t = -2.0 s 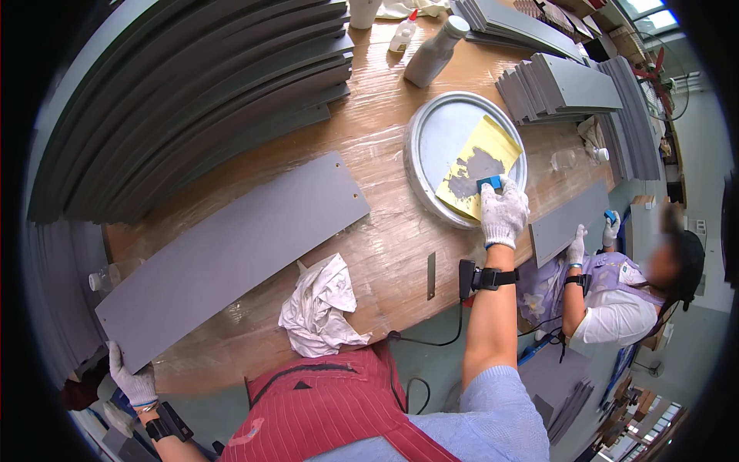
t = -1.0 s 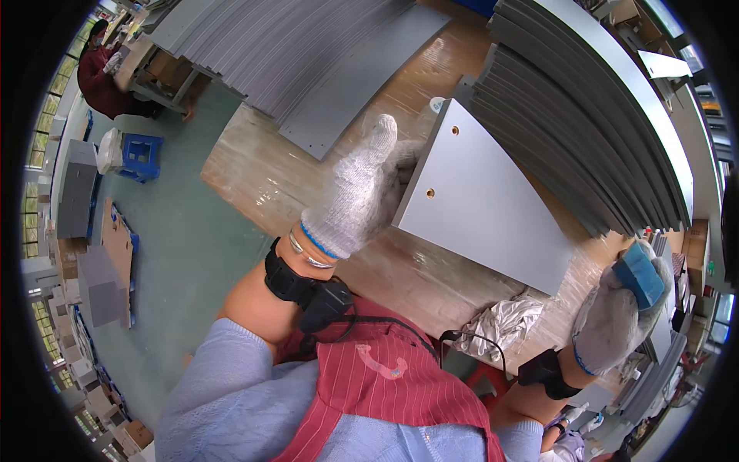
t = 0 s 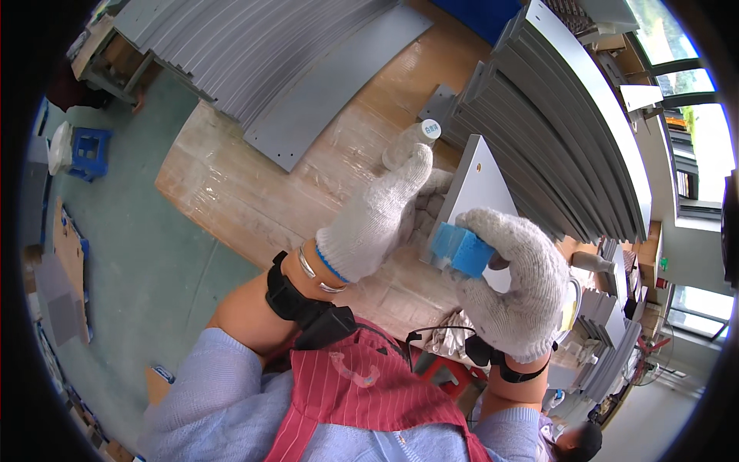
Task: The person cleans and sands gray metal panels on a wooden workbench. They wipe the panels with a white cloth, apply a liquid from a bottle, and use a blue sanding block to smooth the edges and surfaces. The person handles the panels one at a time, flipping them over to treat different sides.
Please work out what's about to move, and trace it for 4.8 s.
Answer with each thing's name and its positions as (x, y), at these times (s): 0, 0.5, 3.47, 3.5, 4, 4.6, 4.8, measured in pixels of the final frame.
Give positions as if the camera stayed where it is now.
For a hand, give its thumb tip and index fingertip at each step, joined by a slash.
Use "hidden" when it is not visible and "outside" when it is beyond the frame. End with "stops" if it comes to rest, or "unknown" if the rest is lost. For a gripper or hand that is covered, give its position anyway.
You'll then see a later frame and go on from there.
long gray panel: (485, 196) (472, 223) (429, 242) (428, 242) (406, 248) stops
blue sanding block: (463, 248) (539, 137) (548, 268) (548, 268) (558, 283) stops
left hand: (413, 138)/(463, 182) (449, 218)/(447, 183) (353, 214)/(349, 163) (351, 213)/(346, 162) (303, 200)/(306, 171) (301, 202)/(303, 176) (313, 199)/(314, 172)
right hand: (453, 269)/(468, 220) (531, 150)/(552, 125) (539, 267)/(549, 264) (543, 268)/(552, 266) (561, 286)/(561, 281) stops

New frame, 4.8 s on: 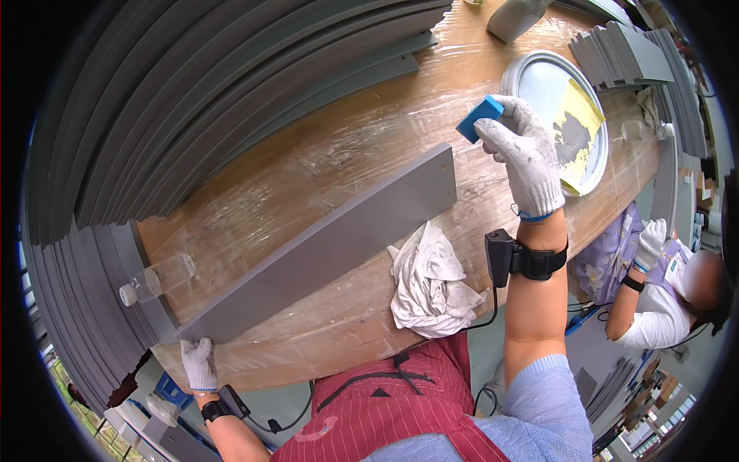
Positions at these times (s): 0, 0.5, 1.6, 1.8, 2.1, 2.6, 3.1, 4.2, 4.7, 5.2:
long gray panel: (323, 254) (323, 243) (355, 296) (375, 285) (351, 265) (344, 267) (340, 263) (350, 258) (344, 264) (289, 278)
blue sanding block: (479, 119) (510, 182) (515, 237) (551, 243) (537, 215) (497, 177) (514, 220) (526, 267) (493, 283) (505, 259)
left hand: (205, 339)/(193, 321) (190, 337)/(195, 320) (202, 335)/(214, 325) (203, 331)/(215, 321) (203, 308)/(211, 309) (197, 308)/(213, 310) (198, 306)/(214, 310) (201, 303)/(217, 308) (196, 323)/(203, 309) (161, 355)/(161, 330)
right hand: (482, 124)/(484, 104) (517, 191)/(504, 173) (535, 240)/(523, 216) (560, 250)/(544, 221) (547, 219)/(536, 197) (500, 184)/(501, 166) (519, 230)/(519, 207) (512, 273)/(541, 260) (494, 294)/(501, 271) (500, 263)/(514, 253)

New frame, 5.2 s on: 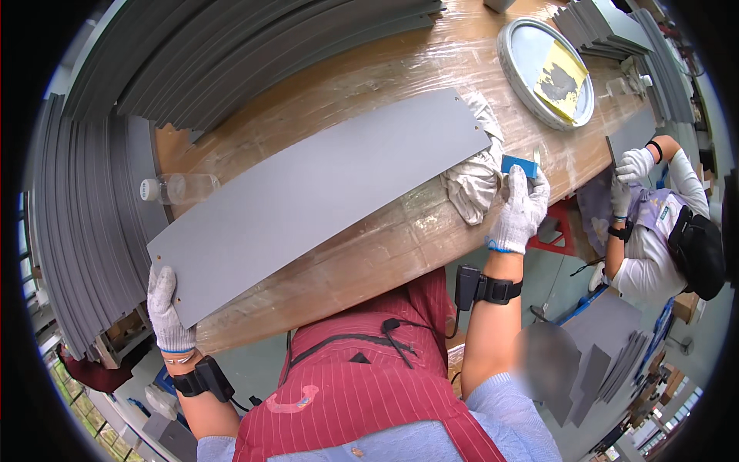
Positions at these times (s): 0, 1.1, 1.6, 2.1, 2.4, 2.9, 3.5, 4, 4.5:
long gray panel: (318, 191) (234, 241) (182, 298) (173, 319) (173, 358) (196, 364) (191, 452) (198, 322) (217, 306)
blue sanding block: (518, 167) (406, 222) (199, 392) (258, 414) (212, 457) outside (584, 434) (323, 345) (186, 290)
left hand: (165, 269)/(171, 246) (119, 281)/(134, 233) (115, 290)/(130, 247) (129, 320)/(132, 249) (117, 352)/(119, 252) (133, 351)/(140, 271) (171, 396)/(146, 406) (182, 335)/(104, 279) (200, 332)/(175, 236)
right hand: (514, 168)/(525, 165) (392, 237)/(423, 207) (222, 392)/(175, 393) (262, 406)/(247, 419) (226, 431)/outside (258, 443)/outside outside/(630, 407) (327, 379)/(320, 297) (196, 314)/(172, 256)

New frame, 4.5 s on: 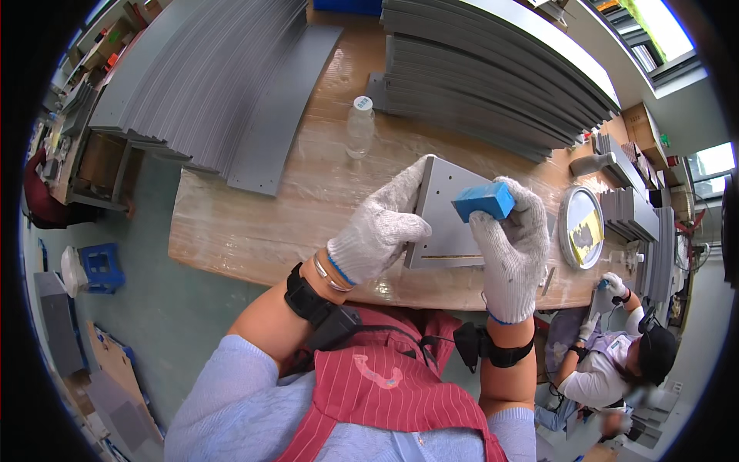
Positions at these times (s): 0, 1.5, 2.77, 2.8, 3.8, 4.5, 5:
long gray panel: (460, 225) (452, 217) (445, 224) (442, 223) (433, 226) (419, 227) (415, 232)
blue sanding block: (483, 202) (485, 182) (494, 193) (481, 189) (524, 204) (559, 222) (549, 226)
left hand: (424, 233)/(436, 164) (421, 210)/(423, 181) (364, 215)/(368, 185) (363, 215)/(366, 185) (321, 204)/(321, 172) (314, 190)/(314, 178) (314, 194)/(312, 187)
right hand: (475, 218)/(497, 183) (472, 199)/(500, 168) (483, 200)/(501, 186) (470, 197)/(489, 180) (521, 212)/(533, 200) (560, 223)/(560, 222) (549, 227)/(549, 227)

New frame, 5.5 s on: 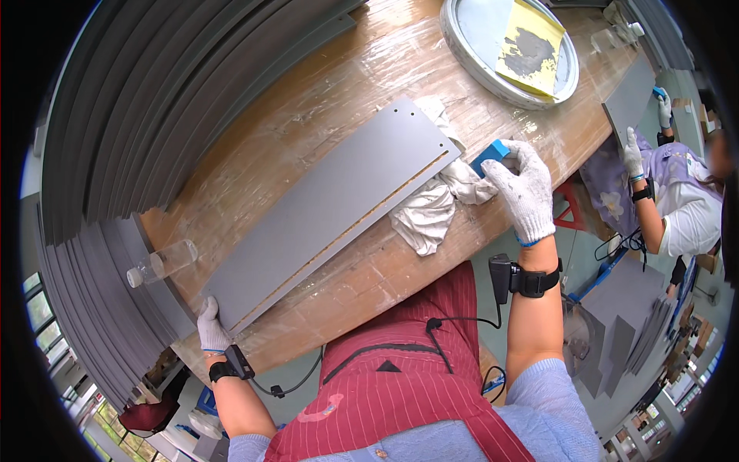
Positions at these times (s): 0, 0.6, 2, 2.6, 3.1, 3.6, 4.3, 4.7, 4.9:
long gray panel: (329, 214) (328, 206) (290, 245) (215, 320) (209, 327) (271, 268) (312, 224) (269, 227) (288, 252)
blue sanding block: (490, 158) (476, 149) (279, 320) (252, 362) (237, 392) (480, 237) (526, 70) stops
white cloth: (433, 206) (433, 206) (433, 206) (433, 206) (433, 206) (433, 206) (433, 206) (416, 164) (464, 148)
left hand: (210, 294)/(219, 288) (209, 290)/(220, 285) (194, 309)/(202, 293) (173, 339)/(182, 313) (175, 340)/(186, 315) (180, 331)/(191, 307) (178, 324)/(188, 311) (178, 372)/(184, 354) (193, 368)/(196, 353)
right hand: (488, 161)/(497, 146) (465, 159)/(487, 142) (282, 328)/(272, 316) (255, 368)/(234, 369) (243, 392)/(211, 396) (464, 248)/(501, 230) (530, 73)/(542, 54) (406, 198)/(410, 152) (453, 153)/(455, 132)

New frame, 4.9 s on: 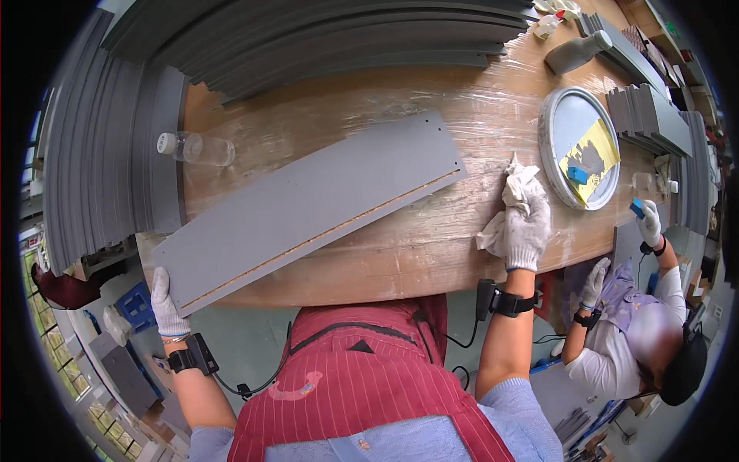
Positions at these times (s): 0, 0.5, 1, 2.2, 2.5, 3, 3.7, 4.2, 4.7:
long gray panel: (312, 206) (343, 217) (342, 218) (278, 228) (328, 214) (351, 220) (251, 239) (88, 105) (131, 153)
white cloth: (515, 206) (330, 207) (493, 170) (235, 217) (222, 224) (459, 138) (483, 118) stops
left hand: (161, 269)/(170, 255) (211, 240)/(218, 235) (194, 238)/(214, 231) (197, 244)/(229, 227) (194, 243)/(212, 229) (207, 243)/(210, 237) (169, 271)/(156, 246) (159, 256)/(161, 205) (161, 272)/(168, 246)
right hand: (503, 204)/(512, 191) (329, 238)/(324, 209) (515, 187)/(521, 164) (231, 240)/(221, 207) (221, 246)/(207, 224) (456, 144)/(459, 118) (363, 220)/(376, 181) (143, 195)/(158, 171) (136, 144)/(149, 135)

